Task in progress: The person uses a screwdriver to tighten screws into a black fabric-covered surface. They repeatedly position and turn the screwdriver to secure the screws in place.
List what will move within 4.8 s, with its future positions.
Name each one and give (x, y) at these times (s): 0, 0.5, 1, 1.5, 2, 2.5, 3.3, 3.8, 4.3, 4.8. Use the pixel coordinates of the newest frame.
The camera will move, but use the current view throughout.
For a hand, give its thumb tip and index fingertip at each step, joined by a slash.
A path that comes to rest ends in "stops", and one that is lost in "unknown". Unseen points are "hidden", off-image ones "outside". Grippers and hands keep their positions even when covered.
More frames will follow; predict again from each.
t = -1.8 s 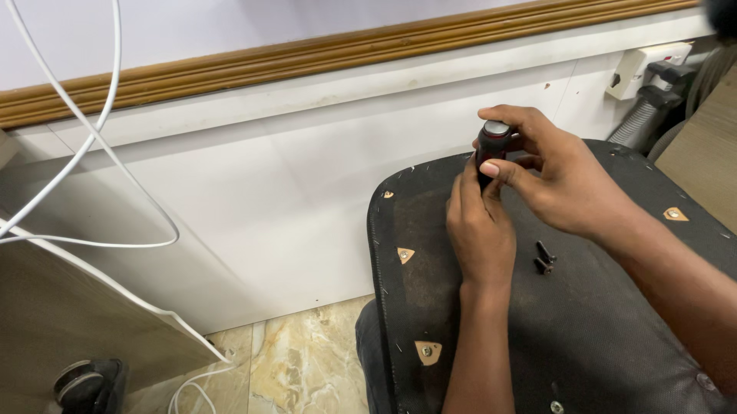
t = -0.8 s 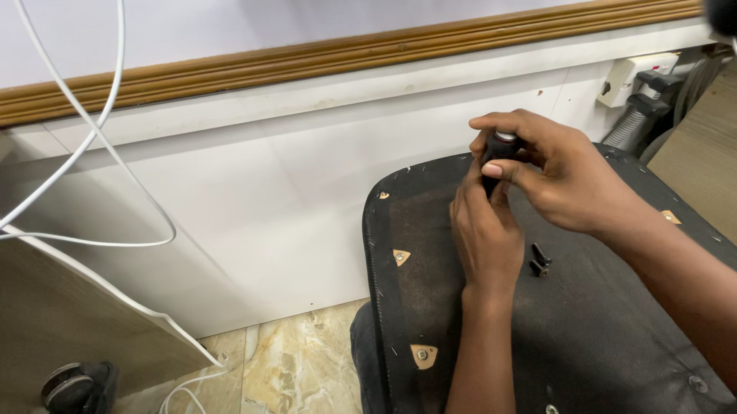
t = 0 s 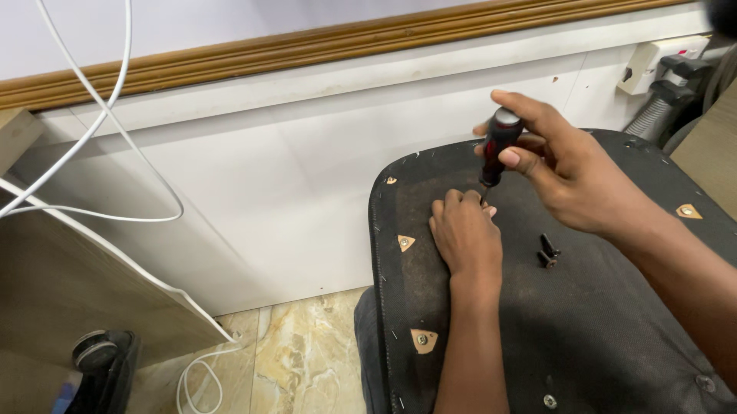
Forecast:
red and black screwdriver: (495, 158) (503, 155) (494, 158) (499, 149) (496, 152) (492, 148) (498, 150) (514, 145) (503, 148) (510, 144)
right hand: (504, 159)/(493, 97) (493, 164)/(494, 91) (491, 169)/(491, 99) (498, 152)/(506, 87) (492, 154)/(501, 95) (490, 163)/(498, 91) (501, 150)/(503, 94) (506, 140)/(538, 81) (504, 155)/(522, 87) (506, 149)/(526, 90)

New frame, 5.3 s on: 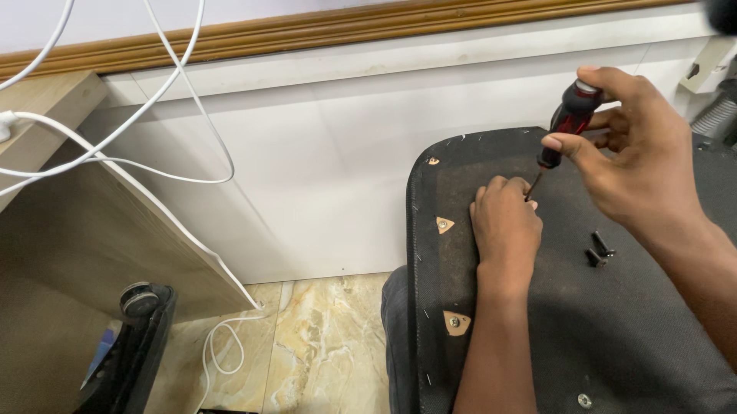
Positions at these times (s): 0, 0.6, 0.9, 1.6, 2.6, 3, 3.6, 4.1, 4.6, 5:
left hand: (530, 204)/(527, 194) (531, 205)/(529, 194) (529, 203)/(527, 193) (531, 201)/(527, 193) (531, 204)/(527, 191) (532, 204)/(528, 193) (535, 203)/(528, 191) (533, 203)/(528, 193) (562, 160)/(544, 135) (549, 156)/(545, 130)
right hand: (550, 139)/(582, 71) (551, 135)/(598, 72) (553, 132)/(599, 66) (556, 131)/(579, 69) (562, 144)/(591, 64) (561, 146)/(585, 73) (581, 138)/(602, 69) (559, 133)/(605, 65) (559, 162)/(578, 95) (560, 152)/(582, 79)

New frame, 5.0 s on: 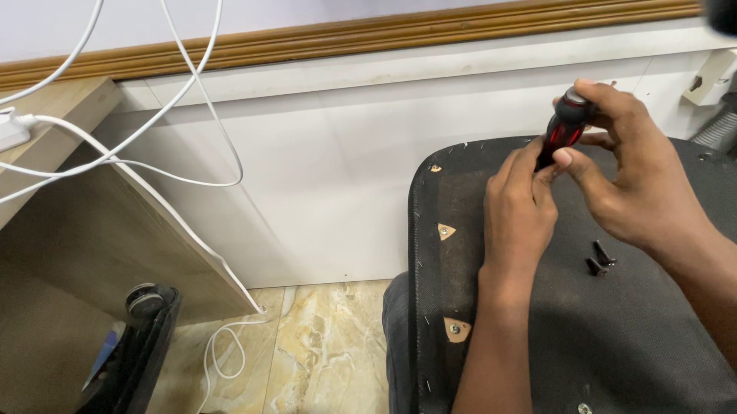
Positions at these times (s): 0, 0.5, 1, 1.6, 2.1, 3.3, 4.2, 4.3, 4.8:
red and black screwdriver: hidden hidden hidden hidden (652, 137) (704, 284) outside stops
black screw: (603, 253) (603, 253) (603, 253) (603, 253) (603, 253) (570, 233) (525, 214) (518, 216) (497, 222)
left hand: (551, 166)/(548, 141) (568, 177)/(548, 140) (561, 164)/(544, 144) (568, 174)/(554, 148) (573, 184)/(527, 161) (577, 241)/(569, 231) (517, 206)/(516, 206) (509, 207)/(507, 207) (486, 212)/(480, 207)
right hand: (563, 162)/(584, 93) (553, 148)/(601, 84) (561, 160)/(593, 102) (556, 143)/(601, 88) (627, 125)/(705, 70) (596, 225)/(609, 204) (577, 206)/(578, 184) (566, 210)/(567, 187) (563, 230)/(560, 199)

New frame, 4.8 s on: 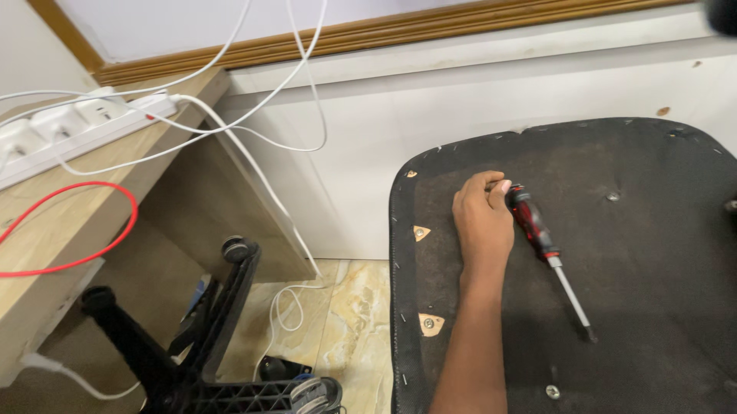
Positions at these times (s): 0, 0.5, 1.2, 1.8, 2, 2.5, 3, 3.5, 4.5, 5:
black screw: (510, 187) (559, 183) (581, 185) (570, 166) (566, 159) (557, 144) (500, 159) (498, 160) (504, 148) (492, 160)
left hand: (504, 181)/(500, 178) (552, 185)/(547, 177) (577, 173)/(560, 167) (473, 164)/(463, 181) (477, 174)/(466, 190) (505, 193)/(489, 183) (504, 190)/(491, 182) (505, 185)/(492, 180) (501, 156)/(496, 150) (491, 166)/(475, 149)
right hand: (582, 204)/(583, 177) (606, 205)/(607, 169) (596, 190)/(587, 180) (613, 208)/(607, 195) (622, 210)/(608, 203) (559, 152)/(562, 144) (501, 165)/(501, 155) (496, 166)/(501, 162) (512, 155)/(501, 140) (499, 164)/(503, 157)

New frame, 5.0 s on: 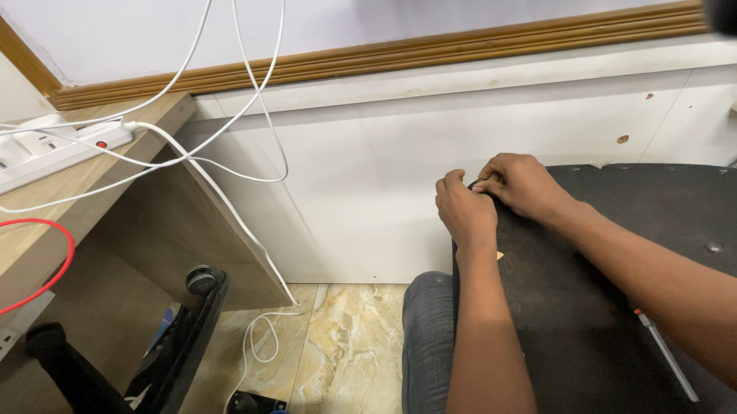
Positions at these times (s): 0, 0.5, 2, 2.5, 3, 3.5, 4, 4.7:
black screw: (474, 184) (483, 181) (476, 186) (501, 187) (502, 189) (490, 189) stops
left hand: (474, 189)/(457, 173) (479, 190)/(463, 176) (471, 192)/(458, 178) (500, 193)/(488, 178) (496, 194)/(478, 184) (484, 198)/(474, 211) (487, 201)/(474, 190) (489, 202)/(474, 190)
right hand: (481, 188)/(485, 180) (481, 190)/(478, 178) (478, 192)/(483, 186) (506, 195)/(503, 186) (499, 196)/(505, 193) (493, 191)/(490, 183) (490, 198)/(497, 191) (491, 202)/(488, 183)

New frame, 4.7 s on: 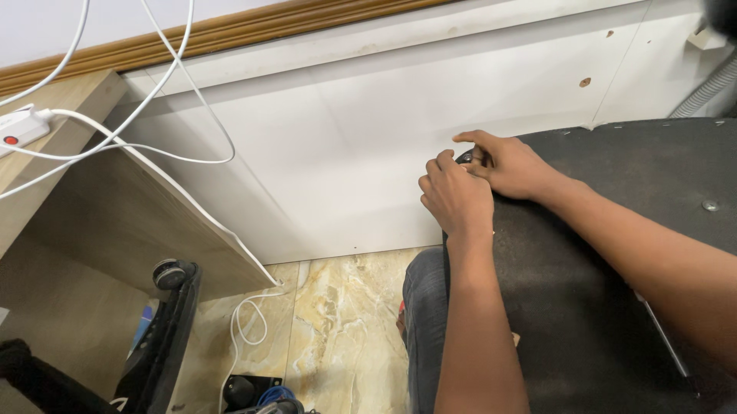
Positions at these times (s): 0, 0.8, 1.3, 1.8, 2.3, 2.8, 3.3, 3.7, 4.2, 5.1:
red and black screwdriver: (647, 308) (647, 308) (647, 308) (647, 308) (647, 308) (614, 274) (594, 246) (556, 145) (537, 140) (519, 119)
left hand: (464, 168)/(448, 156) (469, 165)/(454, 147) (460, 171)/(432, 154) (463, 170)/(455, 148) (453, 167)/(455, 155) (456, 171)/(456, 155) (470, 168)/(456, 157) (462, 166)/(462, 157) (466, 149)/(463, 153) (478, 156)/(478, 153)
right hand: (467, 168)/(463, 147) (473, 163)/(473, 156) (468, 171)/(465, 162) (468, 171)/(471, 138) (529, 200)/(567, 153) (560, 237)/(569, 194) (553, 194)/(567, 194) (616, 74)/(614, 75) (572, 64)/(600, 44) (546, 98)/(579, 33)

